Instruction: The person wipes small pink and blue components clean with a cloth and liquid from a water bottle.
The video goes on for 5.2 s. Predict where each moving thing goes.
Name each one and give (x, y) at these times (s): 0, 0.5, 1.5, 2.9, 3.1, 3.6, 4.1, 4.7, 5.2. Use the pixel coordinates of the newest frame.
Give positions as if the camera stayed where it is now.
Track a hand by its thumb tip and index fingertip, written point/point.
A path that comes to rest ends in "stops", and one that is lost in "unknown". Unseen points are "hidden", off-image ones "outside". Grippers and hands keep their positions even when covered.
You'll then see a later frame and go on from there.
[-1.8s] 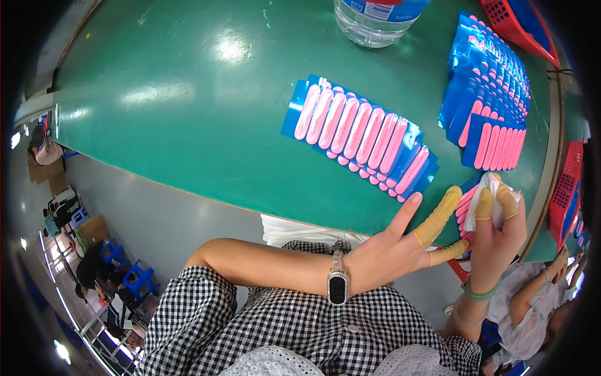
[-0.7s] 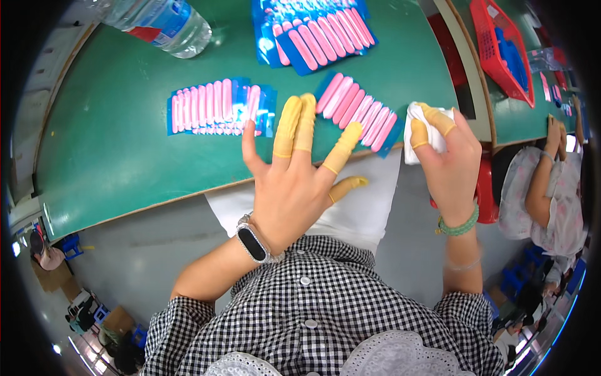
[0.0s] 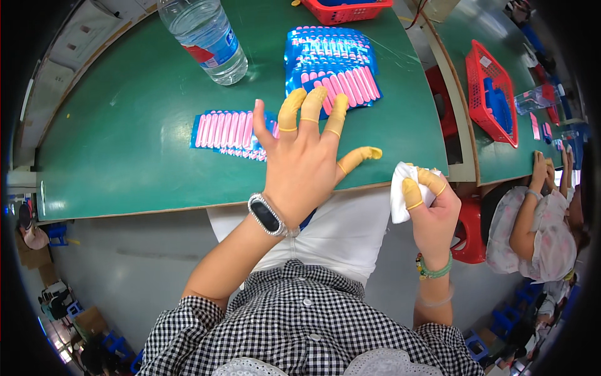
white cloth: (409, 190) (406, 132) (396, 129) (420, 181) (422, 180) (408, 181) (396, 143) (372, 142) (366, 156)
blue sheet with pink strips: (346, 90) (382, 155) (383, 149) (385, 155) (338, 146) (237, 123) stops
blue sheet with pink strips: hidden (348, 94) (348, 94) (348, 94) (348, 94) (348, 94) (381, 159) (371, 141) (363, 127)
left hand: (367, 154)/(342, 104) (375, 206)/(381, 157) (363, 200)/(387, 168) (361, 201)/(377, 163) (344, 201)/(330, 150) (340, 160)/(323, 113) (362, 206)/(358, 152) (365, 207)/(382, 179) (359, 194)/(383, 177)
right hand: (406, 186)/(409, 174) (405, 129)/(407, 114) (388, 130)/(395, 118) (415, 182)/(424, 168) (415, 175)/(420, 164) (405, 175)/(409, 165) (394, 138)/(395, 126) (371, 137)/(381, 125) (361, 153)/(372, 138)

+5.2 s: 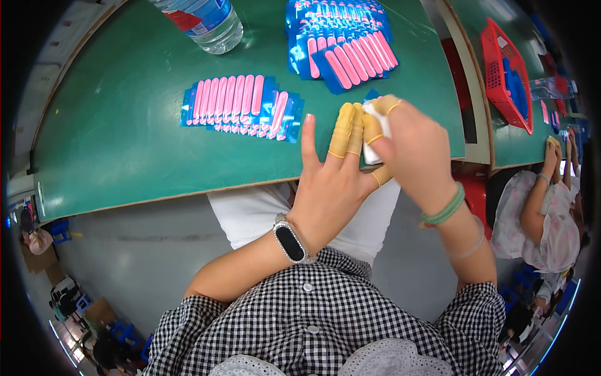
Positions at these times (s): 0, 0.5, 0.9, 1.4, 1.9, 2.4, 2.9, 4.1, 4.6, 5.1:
white cloth: (377, 131) (421, 109) (408, 154) (448, 147) (467, 142) (457, 135) (385, 107) (394, 136) (439, 138) (417, 148)
blue sheet with pink strips: (374, 98) (397, 132) (392, 124) (294, 116) (215, 98) (215, 98) (215, 98) (215, 98) (215, 98) hidden
blue sheet with pink strips: (358, 59) (358, 59) (358, 59) (358, 59) (358, 59) (387, 128) (369, 111) (383, 114) (393, 123) (215, 100)
left hand: (368, 171)/(395, 154) (367, 177)/(389, 138) (364, 177)/(384, 132) (327, 177)/(303, 128) (335, 148)/(326, 95) (364, 183)/(357, 130) (380, 191)/(393, 149) (374, 185)/(368, 127) (377, 189)/(379, 132) (238, 148)/(213, 110)
right hand: (371, 127)/(384, 111) (414, 110)/(427, 98) (400, 153)/(418, 138) (446, 140)/(451, 124) (470, 118)/(453, 107) (473, 123)/(454, 103) (376, 107)/(387, 97) (393, 135)/(404, 121) (433, 135)/(441, 121) (412, 142)/(418, 128)

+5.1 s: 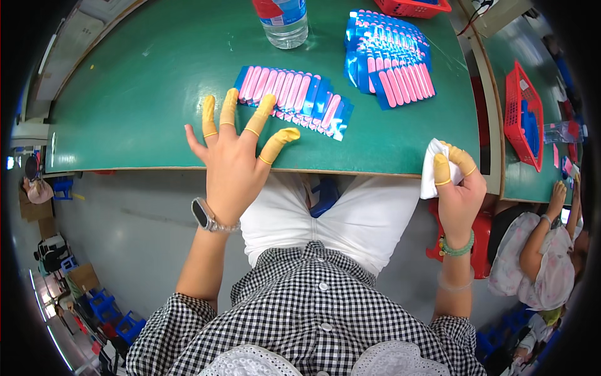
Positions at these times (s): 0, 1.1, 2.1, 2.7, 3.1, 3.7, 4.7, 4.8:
white cloth: (439, 168) (447, 141) (426, 135) (442, 117) (460, 117) (462, 132) (415, 135) (407, 140)
clear water bottle with blue cap: (282, 15) (349, 44) (339, 26) (362, 34) outside stops
blue sheet with pink strips: (274, 88) (288, 81) stops
blue sheet with pink strips: (405, 85) (405, 85) (405, 85) (405, 85) (405, 85) (405, 80) (401, 140) (396, 145)
left hand: (281, 139)/(266, 98) (303, 50)/(349, 25) (308, 25)/(354, 27) (304, 36)/outside (317, 7)/outside (395, 153)/(396, 95) (407, 207)/(414, 172) (407, 207)/(413, 175)
right hand: (435, 162)/(441, 151) (467, 137)/(452, 112) (446, 125)/(436, 95) (455, 109)/(438, 83) (471, 119)/(462, 95) (478, 135)/(476, 118) (414, 131)/(423, 124) (409, 133)/(421, 129)

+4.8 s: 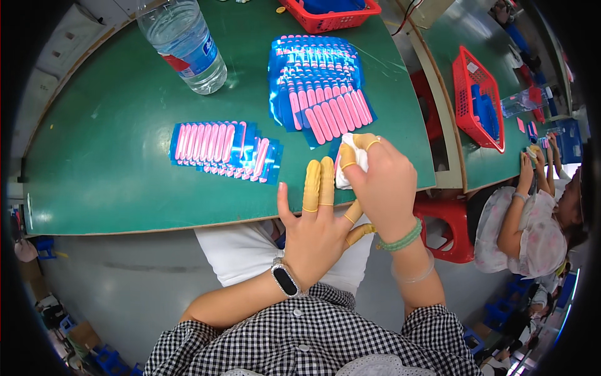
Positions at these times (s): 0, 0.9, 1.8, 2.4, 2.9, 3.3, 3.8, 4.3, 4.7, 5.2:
white cloth: (350, 161) (369, 149) (379, 179) (372, 190) (399, 165) (394, 186) (407, 184) (423, 137) (420, 136) (370, 147)
blue sheet with pink strips: (342, 165) (360, 164) (358, 165) (361, 165) (358, 163) (358, 164) (239, 144) (192, 142) stops
blue sheet with pink strips: (338, 117) (338, 117) (338, 117) (338, 117) (338, 117) (338, 117) (338, 117) (338, 117) (351, 137) (349, 160)
left hand: (365, 224)/(365, 192) (361, 217)/(363, 186) (353, 219)/(355, 182) (348, 219)/(353, 182) (343, 214)/(357, 183) (337, 209)/(360, 181) (249, 188)/(237, 160) (304, 184)/(291, 150) (347, 204)/(329, 158) (345, 216)/(339, 173)
right hand: (351, 153)/(363, 146) (359, 154)/(366, 140) (377, 179)/(392, 172) (369, 188)/(377, 175) (394, 170)/(398, 156) (390, 184)/(396, 170) (419, 172)/(404, 157) (430, 129)/(423, 128) (429, 128)/(421, 126) (367, 141)/(367, 126)

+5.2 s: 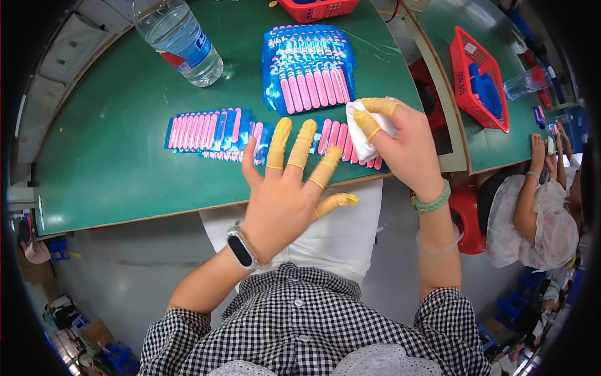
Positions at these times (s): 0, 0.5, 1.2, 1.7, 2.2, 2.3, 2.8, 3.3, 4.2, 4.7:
white cloth: (367, 129) (339, 142) (357, 122) (356, 157) (387, 151) (392, 143) (397, 149) (404, 119) (382, 140) (377, 129)
blue sheet with pink strips: (347, 143) (328, 135) (353, 148) (343, 137) (353, 144) (354, 145) (343, 148) (196, 128) stops
blue sheet with pink strips: (315, 88) (315, 88) (315, 88) (315, 88) (315, 88) (315, 88) (315, 88) (315, 88) (355, 164) (364, 153)
left hand: (345, 201)/(338, 156) (357, 209)/(358, 173) (357, 207)/(362, 172) (350, 204)/(336, 157) (347, 200)/(346, 164) (347, 198)/(350, 163) (344, 202)/(334, 162) (256, 166)/(231, 130) (357, 203)/(357, 155) (343, 213)/(363, 172)
right hand: (363, 122)/(364, 109) (341, 134)/(352, 127) (346, 133)/(356, 126) (362, 151)/(372, 145) (378, 158)/(388, 148) (385, 150)/(395, 140) (394, 147)/(400, 132) (404, 109)/(405, 103) (377, 134)/(381, 119) (366, 125)/(370, 115)

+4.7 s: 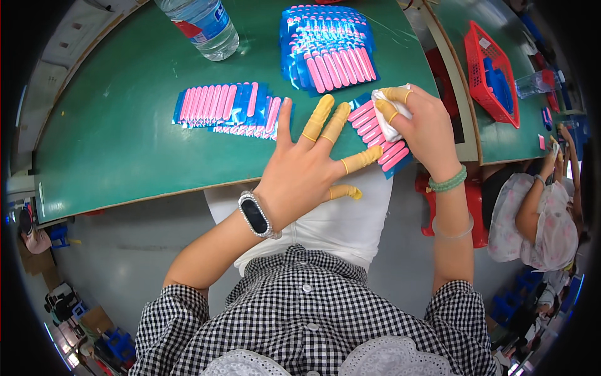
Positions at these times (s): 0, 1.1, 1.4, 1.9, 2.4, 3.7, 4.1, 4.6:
white cloth: (391, 113) (382, 98) (381, 103) (383, 139) (411, 134) (407, 107) (417, 103) (409, 103)
blue sheet with pink strips: (379, 134) (379, 131) (377, 131) (370, 119) (377, 128) (209, 101) (233, 102) (232, 101)
blue sheet with pink strips: (340, 70) (340, 70) (340, 70) (340, 70) (340, 70) (340, 70) (340, 70) (365, 110)
left hand: (354, 196)/(376, 155) (359, 191)/(381, 154) (358, 189)/(379, 154) (357, 187)/(360, 133) (356, 185)/(375, 143) (216, 147)/(204, 117) (267, 144)/(241, 100) (359, 182)/(350, 132)
right hand: (381, 108)/(384, 99) (368, 104)/(379, 94) (375, 106)/(386, 93) (379, 136)/(389, 122) (400, 136)/(412, 125) (421, 99)/(410, 82) (427, 102)/(423, 81) (425, 94)/(418, 80)

